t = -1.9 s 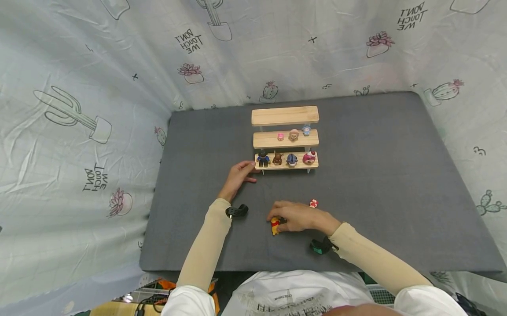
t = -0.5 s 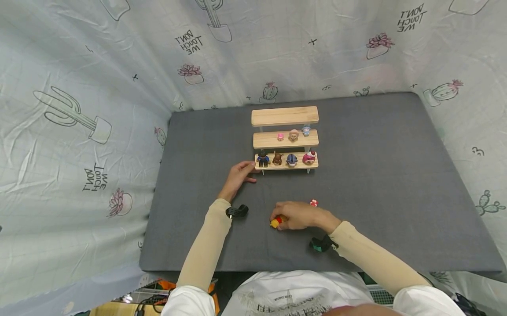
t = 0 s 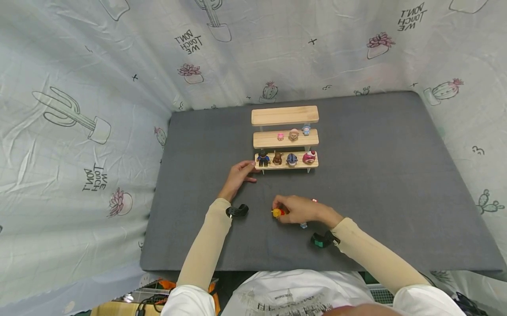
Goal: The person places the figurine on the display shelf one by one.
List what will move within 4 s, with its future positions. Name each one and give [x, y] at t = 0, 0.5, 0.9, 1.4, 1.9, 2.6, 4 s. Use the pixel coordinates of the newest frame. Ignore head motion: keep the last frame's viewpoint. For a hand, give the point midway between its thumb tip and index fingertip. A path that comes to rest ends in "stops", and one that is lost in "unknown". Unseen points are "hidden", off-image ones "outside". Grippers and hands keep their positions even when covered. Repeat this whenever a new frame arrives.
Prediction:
yellow bear figurine with red shirt: [278, 212] [275, 203] [274, 191] [273, 182] [272, 170] [272, 139] [266, 131]
right hand: [273, 217] [271, 205] [272, 193] [270, 183] [271, 168] [270, 137] [264, 128]

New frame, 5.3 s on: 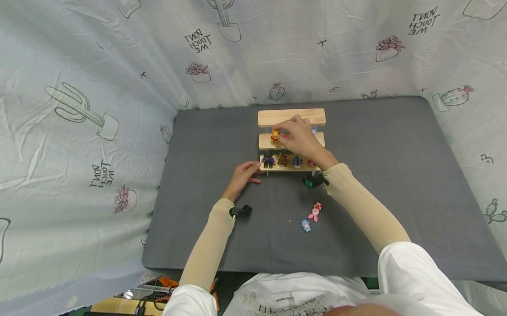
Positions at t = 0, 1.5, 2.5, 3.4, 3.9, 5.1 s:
right hand: [272, 132] [271, 129] [289, 166] [317, 142] [307, 134] [308, 138]

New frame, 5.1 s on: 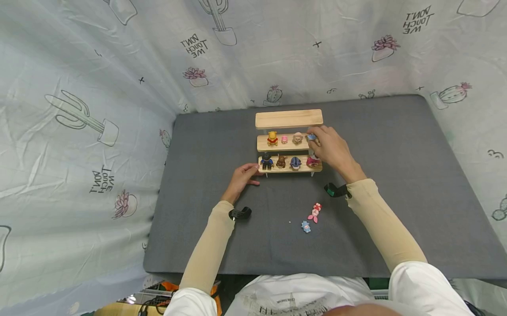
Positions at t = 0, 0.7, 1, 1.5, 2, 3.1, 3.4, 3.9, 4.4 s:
pink piglet figurine: [315, 212] [315, 212] [315, 212] [315, 212] [315, 212] [314, 210] [317, 199] [318, 185] [319, 172]
right hand: [307, 137] [310, 135] [314, 136] [315, 157] [317, 180] [314, 212] [314, 203] [315, 189] [317, 173]

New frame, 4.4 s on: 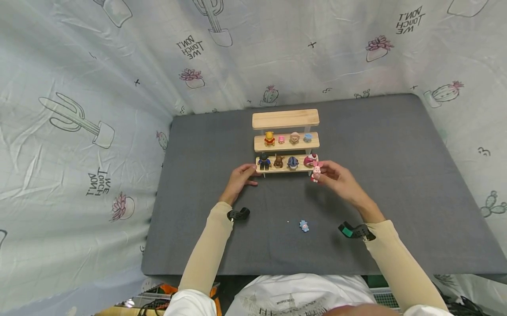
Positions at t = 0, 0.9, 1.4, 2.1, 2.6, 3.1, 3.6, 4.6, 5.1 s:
pink piglet figurine: [316, 171] [317, 159] [318, 141] [317, 116] [316, 105] [312, 104] [309, 108] [306, 113] [307, 113]
right hand: [314, 172] [313, 155] [317, 137] [316, 112] [315, 100] [310, 98] [306, 103] [304, 107] [308, 98]

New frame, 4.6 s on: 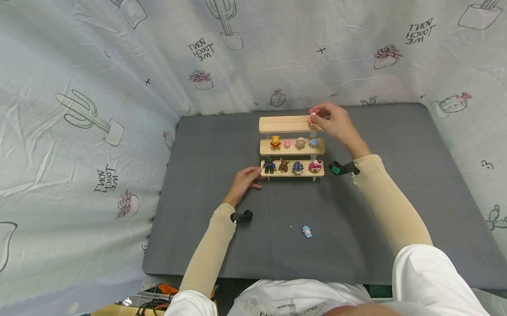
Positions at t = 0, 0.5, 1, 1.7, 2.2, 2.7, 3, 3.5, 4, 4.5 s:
right hand: [311, 112] [316, 103] [318, 108] [316, 152] [316, 174] [306, 192] [300, 203] [298, 214] [298, 224] [299, 232]

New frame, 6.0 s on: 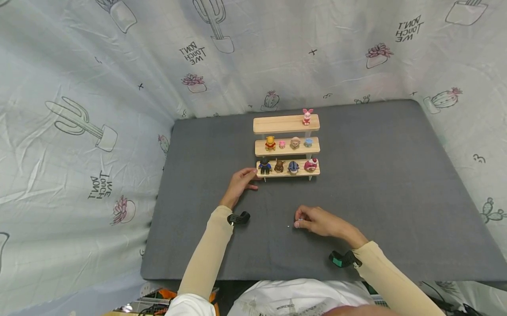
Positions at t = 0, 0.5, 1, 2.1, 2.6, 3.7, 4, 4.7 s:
small blue figurine with pink belly: [297, 223] [297, 216] [295, 206] [294, 181] [294, 169] [301, 137] [305, 121] [294, 105]
right hand: [294, 226] [293, 219] [292, 208] [291, 180] [291, 167] [299, 136] [303, 119] [289, 104]

